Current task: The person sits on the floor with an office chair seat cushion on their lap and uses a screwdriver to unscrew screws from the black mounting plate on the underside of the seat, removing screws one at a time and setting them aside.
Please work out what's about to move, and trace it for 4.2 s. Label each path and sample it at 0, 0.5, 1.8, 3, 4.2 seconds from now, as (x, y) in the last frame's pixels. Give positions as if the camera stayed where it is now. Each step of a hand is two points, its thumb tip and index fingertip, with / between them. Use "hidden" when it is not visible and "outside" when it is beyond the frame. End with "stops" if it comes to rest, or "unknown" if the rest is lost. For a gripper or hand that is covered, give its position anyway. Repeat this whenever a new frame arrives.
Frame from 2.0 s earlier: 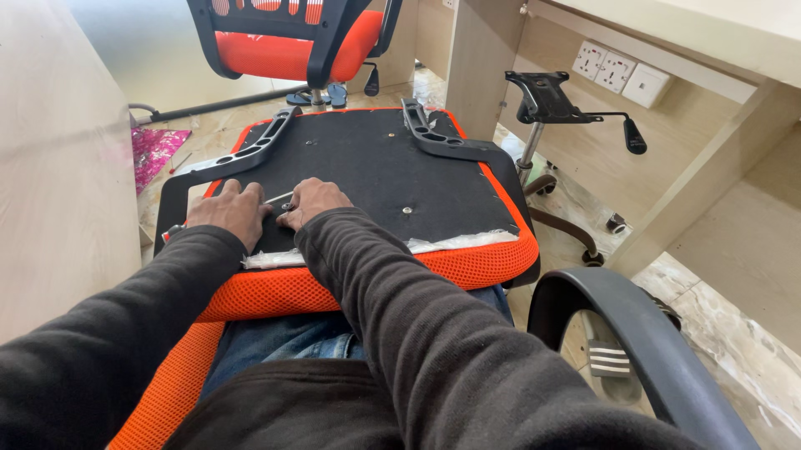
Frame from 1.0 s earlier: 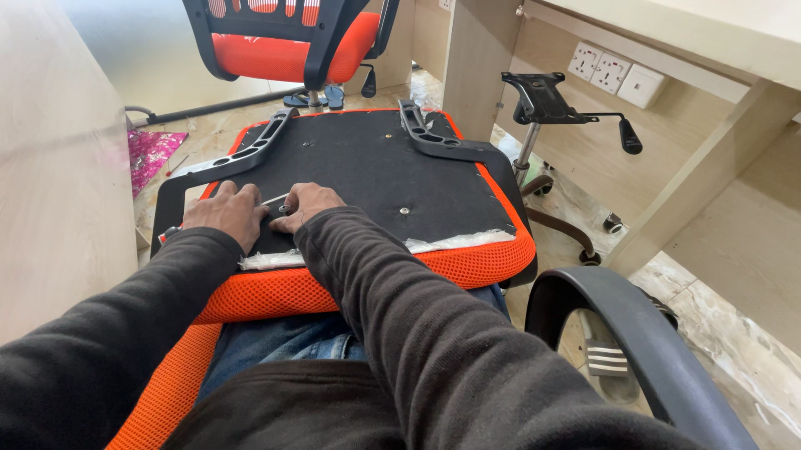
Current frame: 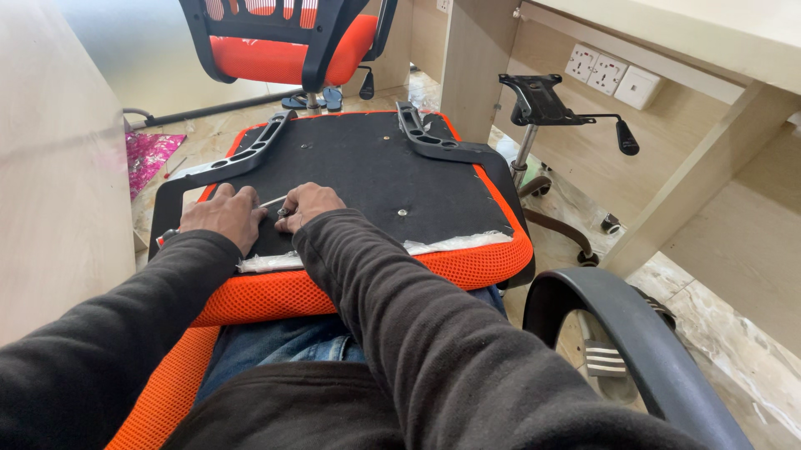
red and black screwdriver: (224, 217) (224, 218) (300, 113) (270, 118) (245, 123)
left hand: (265, 214)/(252, 204) (266, 212)/(253, 204) (257, 206)/(269, 202) (288, 202)/(279, 196) (286, 205)/(284, 199)
right hand: (275, 229)/(288, 214) (272, 227)/(284, 213) (293, 166)/(286, 165) (270, 185)/(273, 180) (264, 169)/(264, 162)

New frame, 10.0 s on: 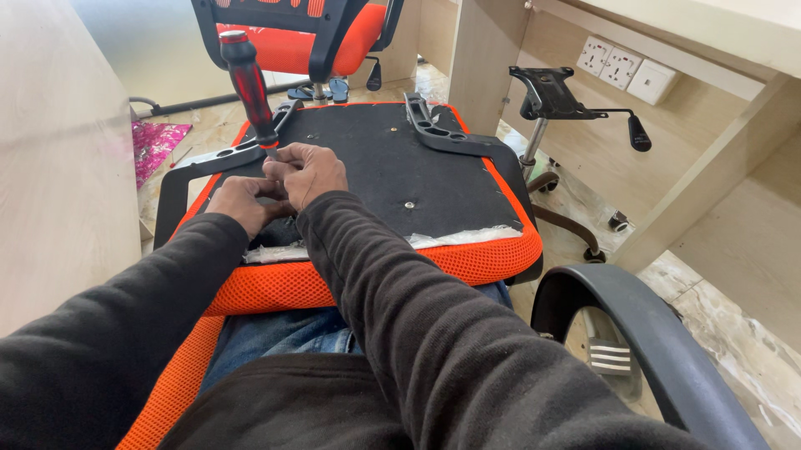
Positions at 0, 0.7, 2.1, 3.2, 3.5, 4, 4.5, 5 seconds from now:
right hand: (267, 166)/(270, 160) (264, 165)/(271, 160) (265, 160)/(269, 158) (271, 165)/(271, 160) (269, 169)/(273, 161) (270, 163)/(272, 161) (270, 169)/(282, 166) (270, 173)/(285, 169)

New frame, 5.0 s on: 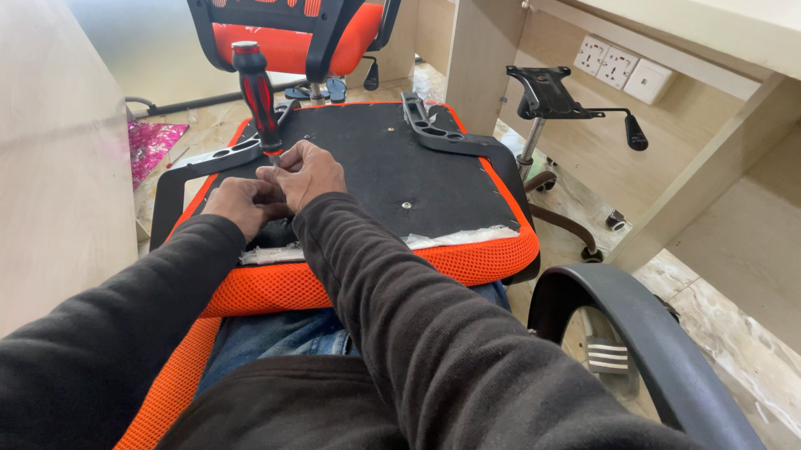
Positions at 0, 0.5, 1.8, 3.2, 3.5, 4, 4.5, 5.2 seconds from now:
red and black screwdriver: (267, 125) (265, 128) (261, 128) (395, 114) (408, 116) (413, 115) (408, 113) (397, 113)
left hand: (284, 211)/(283, 200) (286, 212)/(285, 200) (291, 210)/(290, 204) (397, 212)/(397, 207) (395, 211)/(396, 206) (370, 188)/(380, 187) (383, 199)/(389, 190) (395, 198)/(391, 192)
right hand: (267, 174)/(282, 171) (263, 172)/(271, 167) (260, 156)/(276, 136) (393, 138)/(397, 122) (398, 138)/(406, 120) (401, 137)/(407, 120) (399, 139)/(405, 115) (391, 126)/(389, 125)

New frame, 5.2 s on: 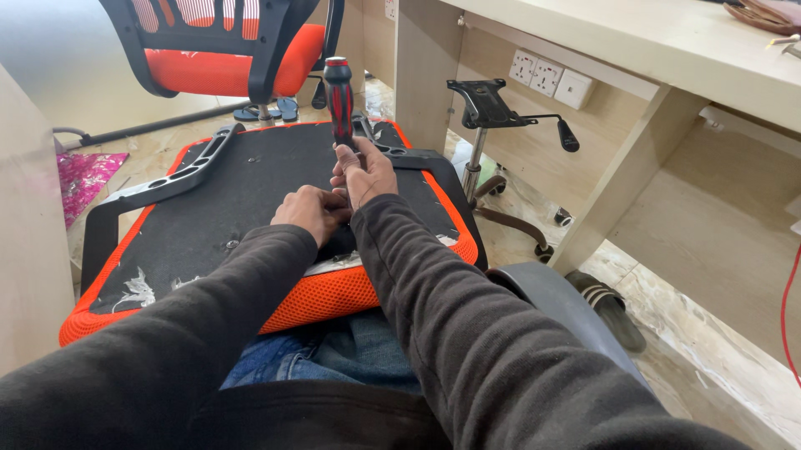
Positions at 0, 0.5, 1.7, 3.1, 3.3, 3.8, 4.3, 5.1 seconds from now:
right hand: (338, 145)/(336, 145) (339, 146)/(332, 147) (329, 179)/(333, 170) (340, 172)/(338, 172) (334, 180)/(339, 175) (332, 178)/(336, 176) (329, 180)/(335, 175) (344, 177)/(337, 174)

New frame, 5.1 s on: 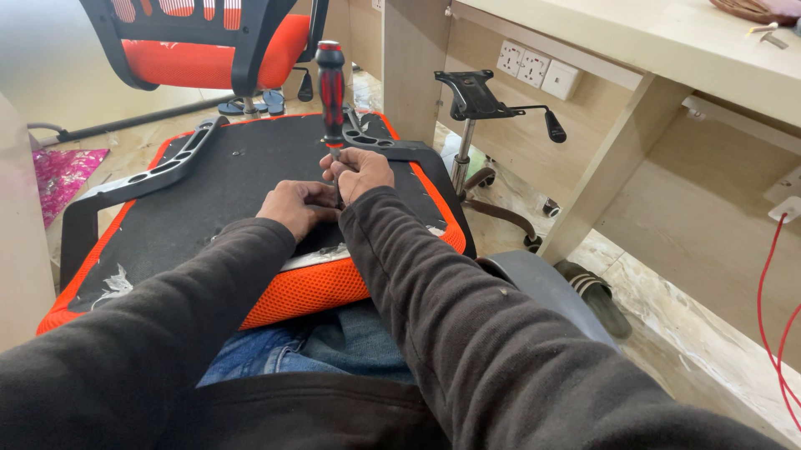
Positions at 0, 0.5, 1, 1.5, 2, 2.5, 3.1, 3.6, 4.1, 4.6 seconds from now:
red and black screwdriver: (333, 124) (346, 116) (324, 177) stops
left hand: (338, 217)/(338, 200) (341, 201)/(332, 192) (309, 191)/(301, 212) (311, 197)/(301, 220) stops
right hand: (332, 166)/(325, 163) (328, 156)/(326, 155) (328, 206)/(343, 200) (338, 211)/(339, 206) (332, 201)/(326, 201) (337, 211)/(332, 209) (332, 205)/(333, 203) (341, 204)/(322, 204) (331, 205)/(333, 203) (340, 200)/(324, 203)

